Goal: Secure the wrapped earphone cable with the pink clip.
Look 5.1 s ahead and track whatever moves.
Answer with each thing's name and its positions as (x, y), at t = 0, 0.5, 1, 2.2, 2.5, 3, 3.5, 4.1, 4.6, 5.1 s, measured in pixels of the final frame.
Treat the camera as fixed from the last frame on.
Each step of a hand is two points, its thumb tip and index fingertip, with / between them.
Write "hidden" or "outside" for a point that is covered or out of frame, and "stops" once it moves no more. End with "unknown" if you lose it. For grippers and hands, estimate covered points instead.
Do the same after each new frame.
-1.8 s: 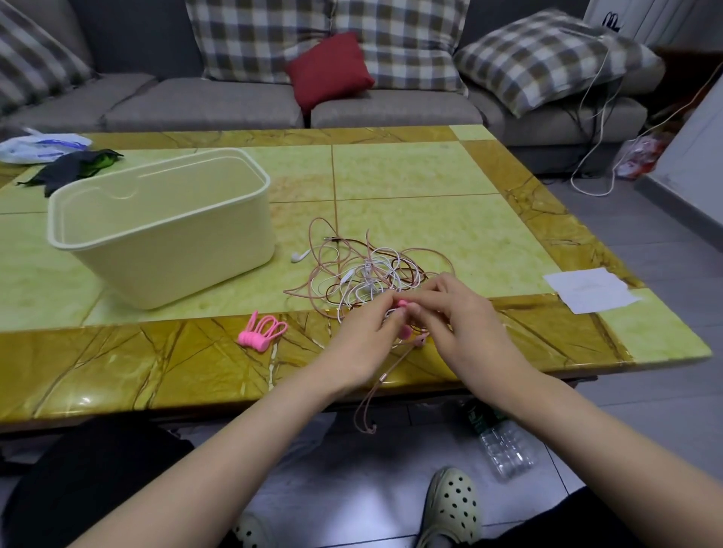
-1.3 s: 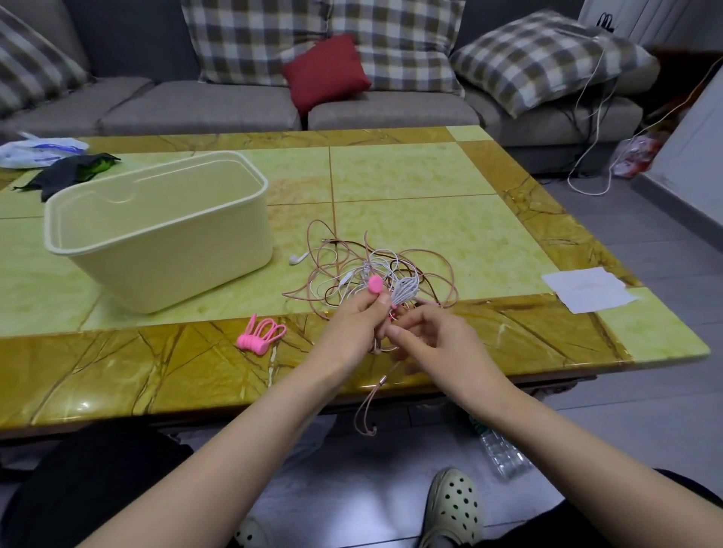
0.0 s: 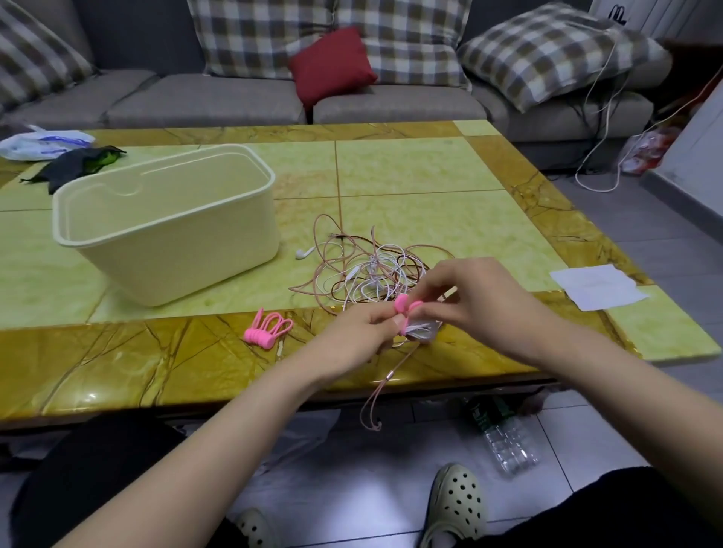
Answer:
coiled white earphones: (418, 328) (412, 304) (402, 299) (399, 323) (394, 320) (392, 314) (390, 344) (397, 330) (389, 325) (385, 318)
pink cable clip: (404, 306) (388, 289) (377, 289) (385, 296) (382, 291) (380, 294) (397, 311) (403, 313) (401, 310) (395, 307)
left hand: (407, 314)/(407, 336) (392, 294)/(403, 314) (386, 289)/(398, 301) (403, 305)/(413, 308) (397, 299)/(408, 308) (389, 295)/(399, 298) (406, 313)/(408, 308) (396, 307)/(414, 304) (405, 312)/(411, 311) (400, 310)/(408, 307)
right hand: (405, 312)/(402, 306) (404, 309)/(396, 305) (397, 312)/(387, 299) (401, 315)/(392, 311) (398, 308)/(395, 315) (390, 304)/(392, 326) (439, 374)/(424, 349) (399, 307)/(410, 322) (401, 305)/(411, 309) (401, 309)/(404, 295)

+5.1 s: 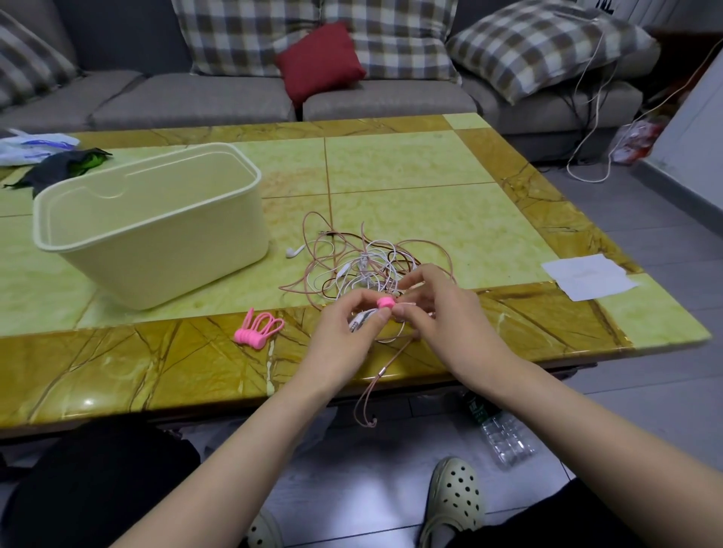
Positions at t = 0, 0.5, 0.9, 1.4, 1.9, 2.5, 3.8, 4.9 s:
coiled white earphones: (375, 314) (375, 307) (373, 302) (369, 297) (366, 313) (379, 310) (379, 297) (364, 292)
pink cable clip: (385, 303) (383, 298) (380, 293) (368, 289) (366, 295) (381, 292) (389, 294) (364, 279)
left hand: (390, 306)/(397, 302) (385, 302)/(391, 297) (383, 292)/(385, 293) (371, 282)/(374, 290) (358, 285)/(370, 294) (380, 300)/(388, 289) (411, 305)/(392, 271) (350, 264)/(356, 271)
right hand: (391, 305)/(394, 290) (384, 301)/(383, 290) (378, 297)/(379, 288) (373, 294)/(377, 293) (373, 292)/(380, 293) (384, 292)/(389, 281) (388, 292)/(394, 292) (368, 273)/(365, 282)

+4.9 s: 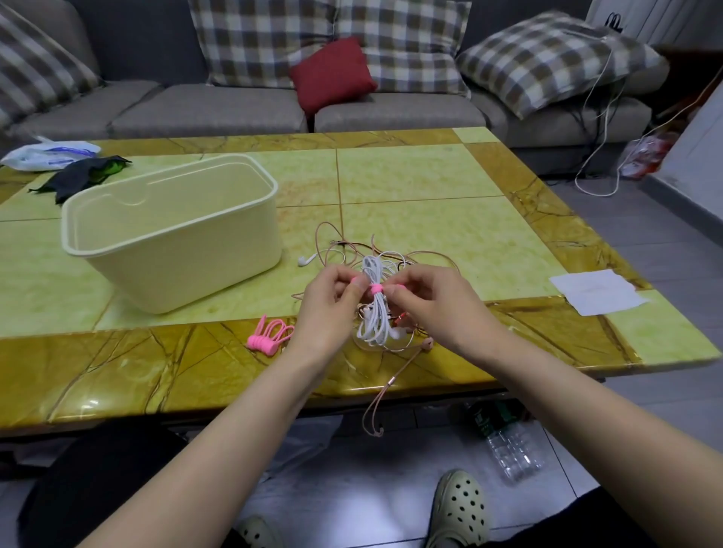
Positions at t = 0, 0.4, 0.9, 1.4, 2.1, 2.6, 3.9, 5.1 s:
coiled white earphones: (376, 303) (387, 314) (397, 342) (387, 336) (396, 324) (394, 327) (385, 318) (226, 132)
pink cable clip: (376, 289) (386, 301) (395, 325) (383, 323) (393, 313) (394, 313) (384, 298) (253, 121)
left hand: (363, 275)/(369, 282) (378, 305)/(388, 302) (387, 331)/(388, 326) (372, 323)/(379, 322) (385, 315)/(390, 309) (385, 303)/(384, 309) (384, 293)/(385, 298) (199, 215)/(207, 201)
right hand: (381, 284)/(377, 292) (389, 290)/(383, 293) (399, 310)/(396, 316) (385, 309)/(385, 304) (409, 302)/(375, 308) (380, 316)/(387, 311) (395, 277)/(398, 281) (250, 120)/(256, 125)

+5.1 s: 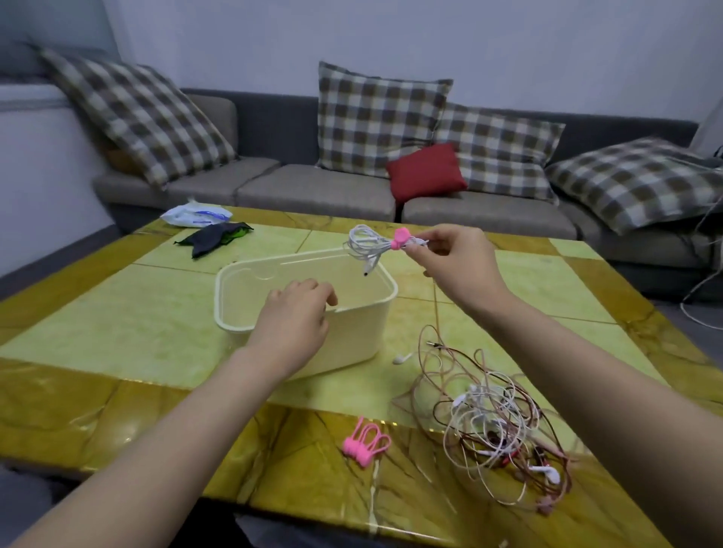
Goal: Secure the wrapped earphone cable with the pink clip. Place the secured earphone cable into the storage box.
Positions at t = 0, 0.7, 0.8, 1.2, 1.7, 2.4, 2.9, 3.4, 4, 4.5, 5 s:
tangled bunch of earphone cables: (491, 421) (491, 421) (491, 421) (485, 432) (509, 420) (516, 432) (526, 435) (529, 449) (561, 440) (539, 424) (531, 425)
left hand: (328, 307)/(336, 293) (325, 299)/(338, 291) (335, 301)/(351, 288) (451, 408)/(450, 381) (465, 420)/(459, 418) (493, 362)/(501, 374) (478, 336)/(496, 352) (488, 350)/(480, 342) (495, 317)/(502, 340) (489, 340)/(485, 361) (487, 339)/(480, 333)
right hand: (401, 237)/(401, 240) (388, 275)/(383, 266) (415, 289)/(411, 278) (478, 429)/(475, 380) (533, 387)/(528, 381) (500, 372)/(505, 334) (511, 353)/(500, 342) (493, 359)/(493, 368) (527, 333)/(548, 365) (552, 305)/(549, 321) (556, 320)/(559, 345)

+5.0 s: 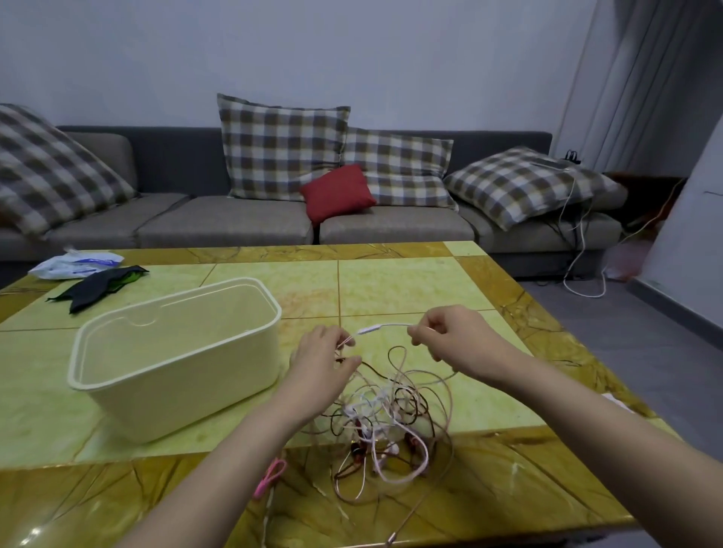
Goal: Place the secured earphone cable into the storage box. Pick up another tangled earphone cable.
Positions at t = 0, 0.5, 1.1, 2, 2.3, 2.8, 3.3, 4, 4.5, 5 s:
tangled bunch of earphone cables: (386, 421) (405, 435) (381, 431) (395, 442) (400, 441) (396, 436) (385, 448) (391, 441) (393, 436) (386, 442)
left hand: (361, 348)/(356, 344) (404, 385)/(415, 406) (356, 316)/(375, 330) (347, 309)/(374, 315) (408, 379)/(429, 384) (387, 349)/(402, 365) (327, 312)/(348, 319) (375, 346)/(388, 343) (398, 392)/(403, 405) (376, 367)/(386, 385)
right hand: (407, 321)/(414, 343) (421, 284)/(406, 303) (380, 379)/(384, 388) (393, 374)/(386, 389) (399, 292)/(388, 306) (403, 328)/(391, 353) (408, 406)/(399, 411) (383, 339)/(388, 360) (424, 290)/(423, 314) (372, 385)/(376, 374)

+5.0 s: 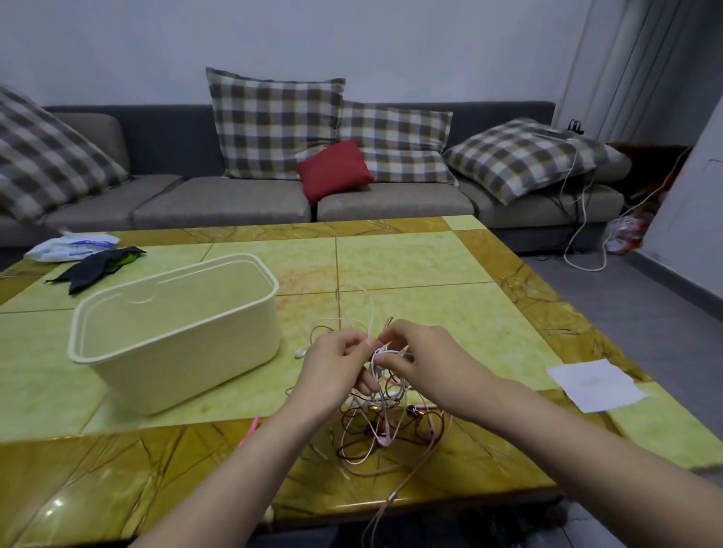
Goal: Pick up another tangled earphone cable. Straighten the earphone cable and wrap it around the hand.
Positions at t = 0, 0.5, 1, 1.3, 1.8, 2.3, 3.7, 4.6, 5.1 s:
left hand: (374, 336)/(384, 353) (360, 324)/(369, 339) (360, 326)/(368, 342) (364, 326)/(371, 345) (365, 328)/(370, 347) (361, 331)/(368, 350) (362, 311)/(368, 323) (399, 325)/(406, 347) (346, 321)/(359, 344)
right hand: (369, 353)/(374, 343) (379, 348)/(380, 325) (365, 356)/(380, 343) (370, 353)/(380, 334) (379, 332)/(377, 335) (382, 340)/(391, 345) (372, 345)/(372, 349) (397, 326)/(389, 274) (423, 313)/(419, 335)

